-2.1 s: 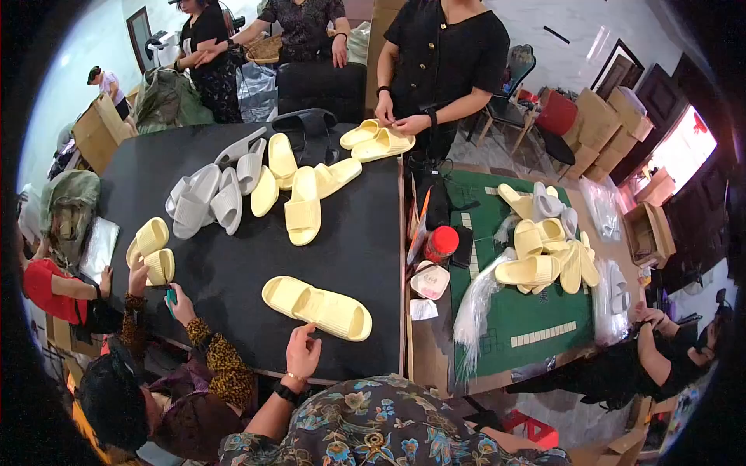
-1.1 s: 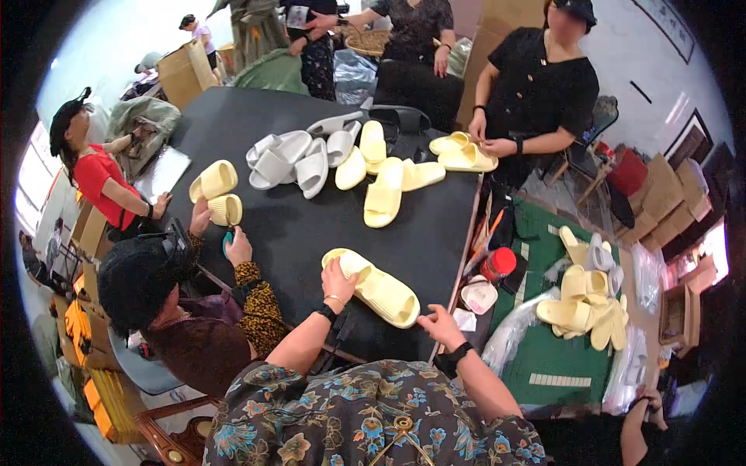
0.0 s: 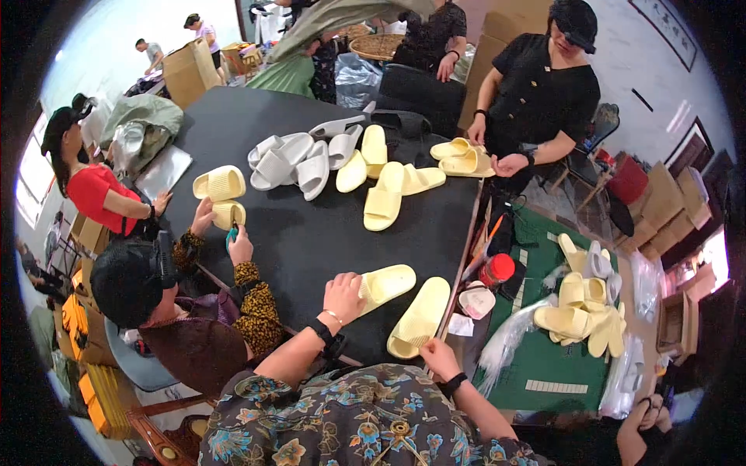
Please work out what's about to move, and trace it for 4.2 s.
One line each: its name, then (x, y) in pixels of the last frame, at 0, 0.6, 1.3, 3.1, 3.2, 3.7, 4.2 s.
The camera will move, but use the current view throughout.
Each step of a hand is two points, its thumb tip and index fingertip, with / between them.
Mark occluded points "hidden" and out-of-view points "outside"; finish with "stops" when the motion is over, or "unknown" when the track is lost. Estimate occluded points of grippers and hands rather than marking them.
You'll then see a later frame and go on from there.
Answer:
pale yellow slide slipper: (375, 289) (377, 284) (383, 283) (356, 305) stops
pale yellow slide slipper: (420, 317) (404, 313) (384, 319) (395, 305) stops
left hand: (366, 301)/(360, 281) (396, 313)/(374, 303) (372, 295)/(368, 296) (427, 357)/(431, 353) (426, 344)/(427, 341) (394, 312)/(402, 320) (399, 306)/(406, 316)
right hand: (419, 350)/(426, 353) (419, 347)/(420, 340) (491, 384)/(494, 383) (445, 367)/(444, 370) (468, 351)/(465, 354) (487, 335)/(500, 320) (475, 316)/(475, 308)

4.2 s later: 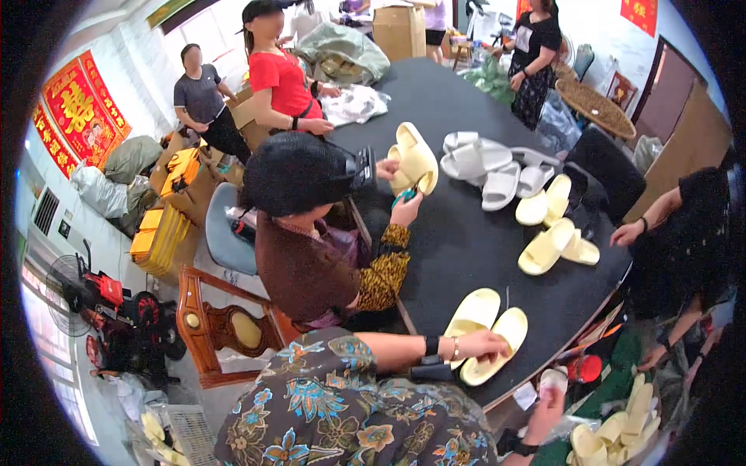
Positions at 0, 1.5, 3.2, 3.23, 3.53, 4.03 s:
pale yellow slide slipper: (471, 322) (471, 322) (465, 344) stops
thin clear plastic tag fastener: hidden (457, 366) (504, 316) (503, 317) (499, 320) (497, 320)
left hand: (507, 347)/(504, 358) (450, 354)/(439, 350) (496, 316)/(496, 314) (497, 320)/(498, 317) stops
right hand: (545, 395)/(550, 388) (467, 378)/(471, 386) (516, 315)/(516, 315) (514, 315)/(513, 314) (507, 319)/(506, 319) (501, 321)/(501, 321)

